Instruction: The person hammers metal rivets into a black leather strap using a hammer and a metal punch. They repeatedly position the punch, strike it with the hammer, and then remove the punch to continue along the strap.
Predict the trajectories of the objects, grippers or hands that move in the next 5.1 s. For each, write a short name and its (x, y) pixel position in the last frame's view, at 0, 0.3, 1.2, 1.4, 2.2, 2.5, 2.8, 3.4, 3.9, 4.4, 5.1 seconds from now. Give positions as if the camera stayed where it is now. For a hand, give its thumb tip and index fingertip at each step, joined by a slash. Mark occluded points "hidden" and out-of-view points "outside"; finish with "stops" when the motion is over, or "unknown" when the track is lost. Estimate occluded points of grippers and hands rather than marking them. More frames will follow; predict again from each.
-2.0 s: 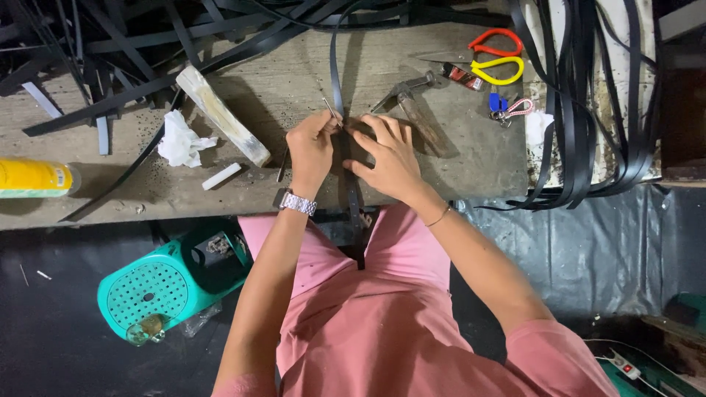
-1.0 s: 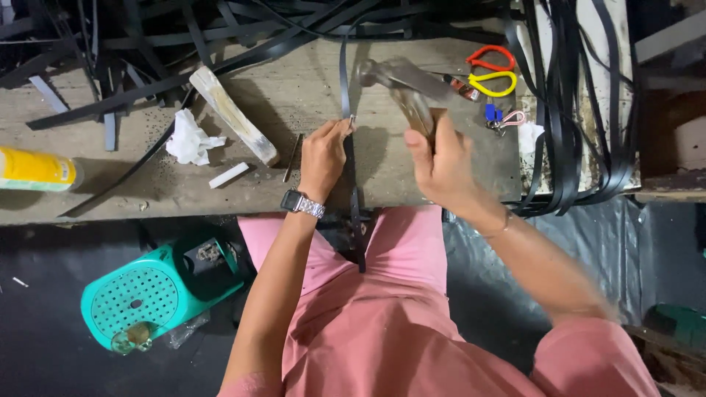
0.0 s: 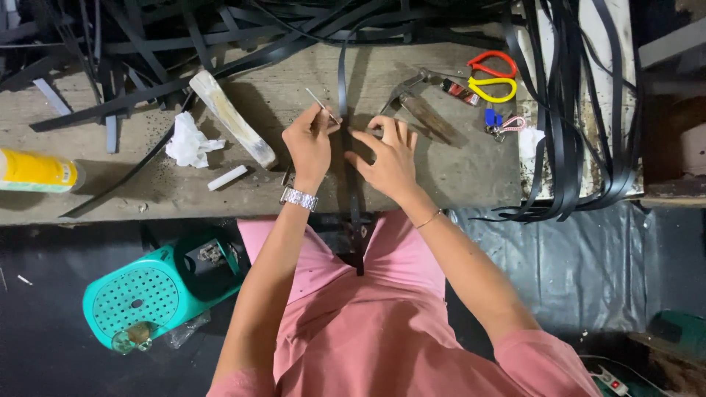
claw hammer with wooden handle: (420, 108) (420, 108) (420, 108) (416, 100) (391, 101) (412, 109) stops
thin silver metal punch: (323, 106) (337, 106) (345, 113) (346, 110) (344, 112) (344, 112) (332, 102) (351, 234) (312, 231) (289, 225) (296, 224)
black leather strap: (344, 116) (345, 113) (345, 106) (344, 103) (345, 103) (345, 103) (347, 122) (348, 145) (328, 153) (314, 156) (321, 154)
left hand: (322, 111)/(330, 106) (334, 114)/(343, 109) (337, 123)/(347, 112) (339, 120)/(349, 115) (342, 118)/(350, 116) (343, 118)/(349, 114) (335, 107)/(339, 107) (349, 235)/(357, 242) (316, 226)/(331, 235) (300, 222)/(314, 233) (303, 225)/(318, 236)
right hand: (344, 154)/(354, 135) (354, 154)/(359, 141) (411, 126)/(433, 106) (420, 113)/(430, 116) (392, 120)/(398, 125) (390, 131)/(403, 107) (347, 163)/(371, 124) (350, 162)/(370, 131) (312, 136)/(320, 96) (343, 226)/(332, 180) (332, 243)/(320, 197)

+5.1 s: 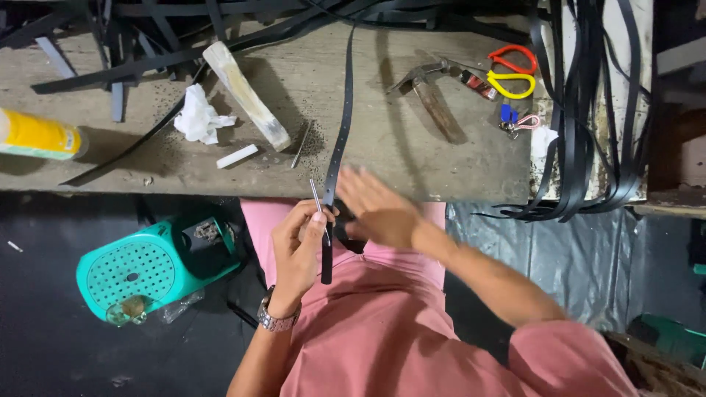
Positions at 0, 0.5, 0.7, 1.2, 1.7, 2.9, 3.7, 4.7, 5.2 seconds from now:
thin silver metal punch: (320, 210) (322, 215) (320, 214) (315, 216) (334, 221) (331, 153) stops
black leather strap: (342, 139) (347, 139) (346, 139) (342, 140) (355, 142) (398, 131) (396, 135) (476, 147) (474, 20)
left hand: (319, 211)/(333, 222) (322, 216)/(336, 228) (322, 215)/(334, 227) (317, 218)/(330, 228) (335, 221)/(347, 233) (326, 157)/(317, 159) (395, 190)/(397, 184) (427, 103)/(411, 106) outside
right hand: (341, 230)/(332, 182) (355, 160)/(367, 120) (353, 213)/(338, 195) (320, 233)/(306, 186) (343, 212)/(357, 176) (409, 199)/(394, 182) (403, 209)/(395, 199) (562, 205)/(550, 198) (677, 148)/(656, 140)

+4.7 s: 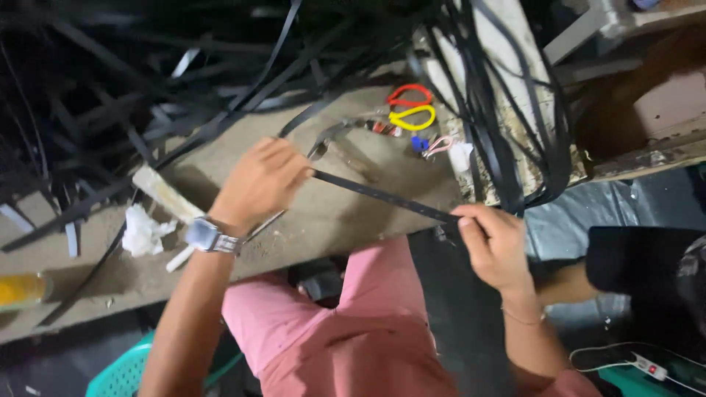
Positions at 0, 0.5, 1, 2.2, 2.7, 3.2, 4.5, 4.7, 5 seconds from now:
thin silver metal punch: (266, 224) (266, 224) (266, 224) (287, 241) (342, 248) (330, 208) (311, 218) stops
black leather strap: (370, 191) (327, 93) (180, 98) hidden hidden hidden hidden hidden hidden
small white wax stick: (179, 260) (179, 260) (179, 260) (210, 262) (312, 233) stops
left hand: (312, 168)/(302, 174) (44, 43)/(36, 48) outside (211, 271)/(208, 265) (303, 230)/(303, 230) (299, 223)/(290, 230) (300, 230)/(296, 230) stops
right hand: (466, 217)/(455, 214) (554, 135)/(537, 133) outside (295, 246)/(295, 241) (343, 256)/(342, 250) (332, 206)/(325, 209) (302, 219)/(307, 219) (300, 219)/(302, 223) (303, 219)/(309, 223)

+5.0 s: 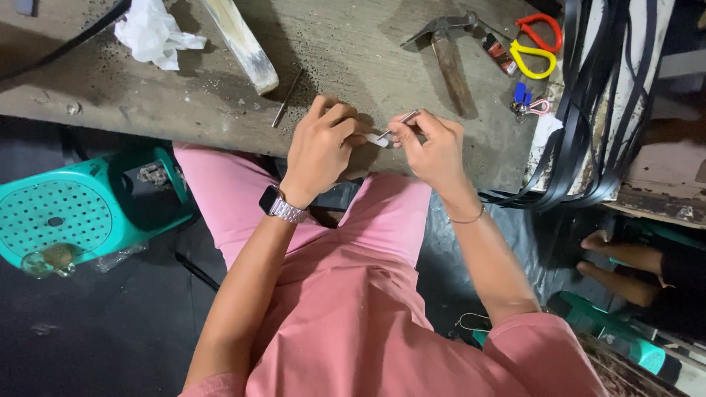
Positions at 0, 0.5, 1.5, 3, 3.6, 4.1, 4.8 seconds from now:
thin silver metal punch: (398, 125) (393, 134) (394, 126) (396, 142) (409, 137) (398, 140) (394, 145)
left hand: (367, 134)/(363, 133) (367, 133)/(364, 131) (368, 134)/(361, 133) (380, 138)/(380, 137) (379, 147)/(375, 138) (379, 144)/(369, 143) (376, 148)/(367, 145)
right hand: (390, 122)/(391, 130) (384, 130)/(387, 132) (393, 120)/(390, 124) (385, 136)/(385, 139) (411, 133)/(412, 132) (395, 139)/(397, 137) (395, 141)/(409, 143)

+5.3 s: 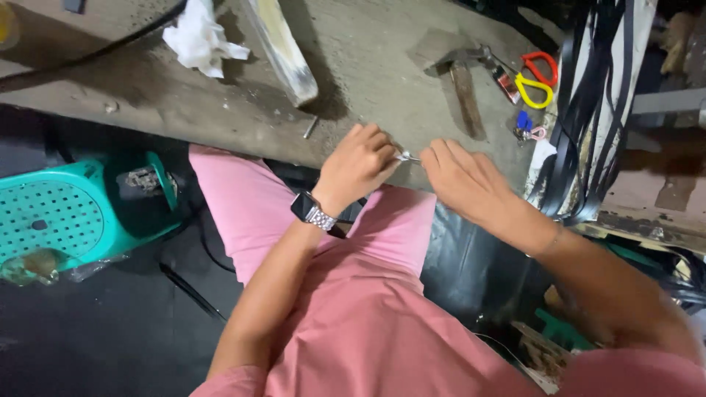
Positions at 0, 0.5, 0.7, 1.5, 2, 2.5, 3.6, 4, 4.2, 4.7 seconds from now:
thin silver metal punch: (415, 159) (411, 157) (411, 157) (407, 157) (409, 155) (470, 169) (466, 167) (480, 191) (490, 176) (512, 223)
black leather strap: hidden hidden hidden hidden hidden hidden hidden hidden (550, 181) (558, 163)
small white wax stick: (402, 156) (402, 153) (401, 154) (401, 153) (404, 152) (402, 156) (235, 89) stops
left hand: (397, 160)/(388, 158) (397, 158)/(387, 158) (398, 157)/(388, 157) (399, 157)/(387, 158) (398, 159)/(387, 158) (401, 162)/(397, 154) (427, 175)/(435, 168) (478, 187)/(482, 185) (494, 171)/(502, 171) (518, 217)/(510, 230)
right hand: (432, 162)/(441, 172) (429, 168)/(435, 172) (430, 167)/(434, 171) (413, 156)/(433, 169) (411, 156)/(425, 165) (476, 151)/(468, 168) (471, 175)/(468, 169) (497, 208)/(498, 186) (533, 201)/(538, 201) (551, 172)/(546, 176)

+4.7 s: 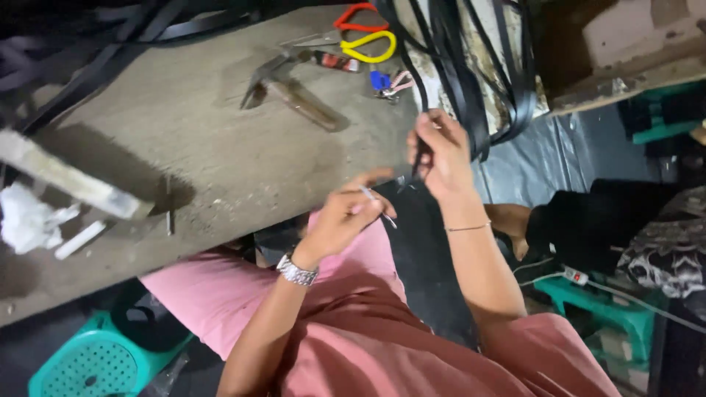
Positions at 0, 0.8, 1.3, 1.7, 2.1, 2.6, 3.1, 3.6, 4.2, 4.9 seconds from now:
claw hammer with wooden handle: (291, 97) (291, 97) (291, 97) (291, 97) (291, 97) (291, 97) (291, 97) (284, 91) (281, 165) (286, 120)
thin silver metal punch: (378, 206) (255, 233) (228, 247) (192, 238) (201, 193) (217, 174) (221, 172) (252, 176) (254, 173) (247, 172)
black leather strap: (422, 105) (230, 158) (232, 155) (229, 151) (231, 151) (229, 144) (227, 141) (229, 145) (230, 146) (224, 142)
left hand: (376, 200)/(386, 211) (260, 232)/(277, 246) (236, 244)/(238, 251) (187, 231)/(193, 220) (194, 188)/(210, 182) (217, 167)/(228, 163) (223, 165)/(232, 164) (249, 180)/(252, 181) (251, 179)/(258, 179) (246, 176)/(252, 184)
right hand: (418, 118)/(419, 124) (227, 127)/(222, 102) (248, 226)/(237, 170) (239, 205)/(229, 157) (250, 215)/(230, 165) (253, 219)/(236, 155) (252, 220)/(235, 156) (296, 113)/(304, 93) (308, 188)/(323, 186) (289, 150)/(284, 127)

